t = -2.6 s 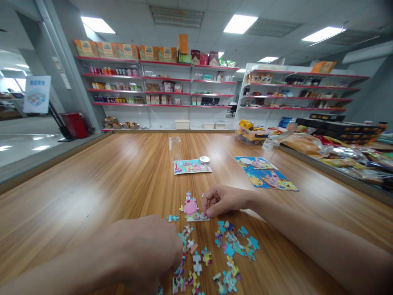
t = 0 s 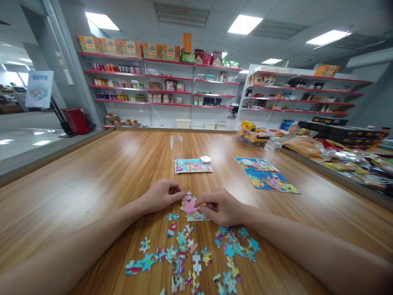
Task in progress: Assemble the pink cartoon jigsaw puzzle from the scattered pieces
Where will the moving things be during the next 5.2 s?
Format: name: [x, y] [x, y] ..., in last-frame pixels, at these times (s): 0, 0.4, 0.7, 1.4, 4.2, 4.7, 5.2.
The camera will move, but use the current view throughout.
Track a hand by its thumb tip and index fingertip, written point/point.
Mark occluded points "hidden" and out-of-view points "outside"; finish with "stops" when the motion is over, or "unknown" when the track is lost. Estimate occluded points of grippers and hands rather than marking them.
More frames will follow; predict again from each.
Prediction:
small pink and white puzzle piece: [185, 196] [185, 203] [185, 204] [185, 203] [184, 204] [184, 204] hidden
yellow patterned puzzle piece: hidden hidden hidden hidden hidden [164, 233] [184, 198]
left hand: [186, 195]/[182, 199] [185, 203]/[185, 206] [184, 204]/[184, 208] [182, 206]/[184, 210] unknown
right hand: [201, 211]/[195, 210] [202, 209]/[195, 209] [202, 211]/[193, 210] [201, 207]/[193, 204] [212, 216]/[209, 221] [210, 215]/[205, 220] [203, 206]/[199, 209]

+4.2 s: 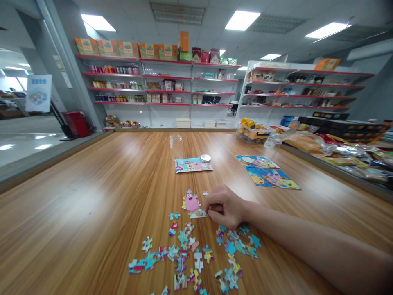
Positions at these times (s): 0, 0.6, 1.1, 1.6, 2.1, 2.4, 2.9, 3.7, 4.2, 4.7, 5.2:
yellow patterned puzzle piece: hidden [163, 232] [185, 198] hidden hidden hidden hidden hidden hidden hidden hidden
right hand: [213, 214]/[210, 219] [211, 213]/[206, 218] [204, 205]/[199, 208] [203, 205]/[199, 207] [204, 205]/[199, 207] [204, 204]/[199, 206] [207, 187]/[204, 188] [209, 194]/[204, 197] [210, 192]/[206, 194] [212, 192]/[208, 192] [207, 193]/[206, 192]

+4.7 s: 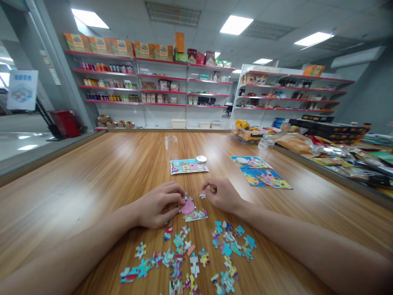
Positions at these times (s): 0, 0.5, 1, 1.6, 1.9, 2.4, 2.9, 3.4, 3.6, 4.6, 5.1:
pale pink and blue puzzle piece: [202, 195] [200, 195] [199, 196] [197, 199] stops
left hand: [179, 210]/[186, 208] [178, 209]/[186, 208] [181, 206]/[193, 201] [183, 215]/[196, 209] [183, 214]/[195, 209] [182, 202]/[192, 195] [184, 209]/[195, 203] [185, 212]/[199, 207] [185, 213]/[199, 207] [182, 200]/[189, 201] [162, 167]/[157, 175]
right hand: [208, 193]/[204, 193] [203, 195]/[202, 193] [204, 197]/[199, 194] [200, 200]/[199, 196] [200, 200]/[199, 198] [200, 199]/[199, 197] [199, 200]/[199, 197] [200, 200]/[198, 197] [200, 200]/[199, 197] [207, 197]/[199, 200] [209, 189]/[203, 194]

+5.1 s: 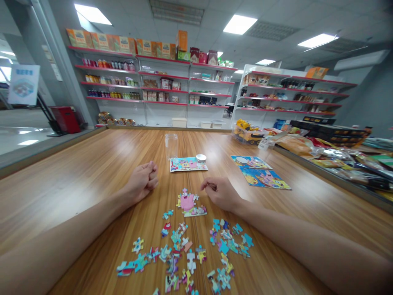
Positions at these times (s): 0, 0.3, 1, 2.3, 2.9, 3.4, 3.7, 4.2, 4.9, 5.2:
left hand: [161, 164]/[156, 172] [159, 178]/[158, 166] [162, 183]/[168, 173] [157, 191]/[165, 195] [165, 195]/[172, 193] [165, 191]/[175, 192] [166, 193]/[177, 194] [167, 196]/[177, 199] stops
right hand: [208, 188]/[202, 192] [211, 179]/[202, 179] [207, 203]/[203, 209] [206, 190]/[195, 193] [216, 189]/[205, 183] [213, 189]/[203, 185] [212, 189]/[203, 185] [214, 189]/[204, 184] [213, 189]/[204, 185] [213, 190]/[203, 187]

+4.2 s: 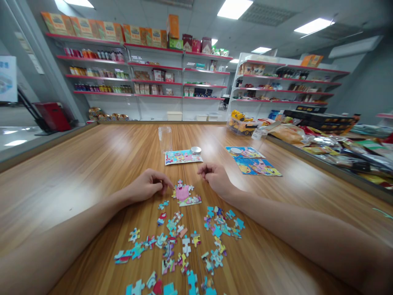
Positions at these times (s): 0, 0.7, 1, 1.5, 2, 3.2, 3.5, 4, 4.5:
small turquoise puzzle piece: [163, 205] [163, 205] [163, 205] [163, 205] [163, 205] [164, 205] [163, 207] [151, 223] hidden
left hand: [162, 188]/[173, 190] [163, 188]/[173, 191] [162, 188]/[174, 191] [162, 188]/[173, 191] [161, 189]/[174, 191] [163, 212]/[171, 205] [165, 217]/[165, 206] [147, 233]/[146, 219] [139, 264]/[134, 244]

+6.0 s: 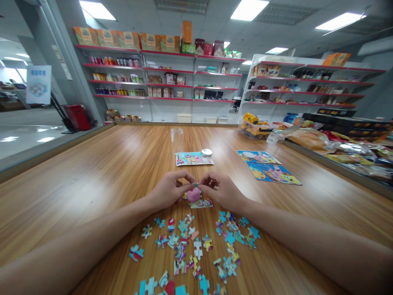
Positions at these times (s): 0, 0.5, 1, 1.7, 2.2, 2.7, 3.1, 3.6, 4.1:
left hand: [195, 186]/[194, 186] [197, 188]/[196, 184] [197, 186]/[197, 181] [195, 199]/[196, 192] [196, 200]/[199, 199] [195, 198]/[196, 202] stops
right hand: [198, 187]/[200, 187] [200, 183]/[201, 183] [199, 185]/[197, 179] [203, 180]/[204, 184] [202, 183]/[203, 187] [201, 184]/[204, 189] [202, 186]/[206, 189] [202, 186]/[203, 186] [210, 176]/[213, 179]

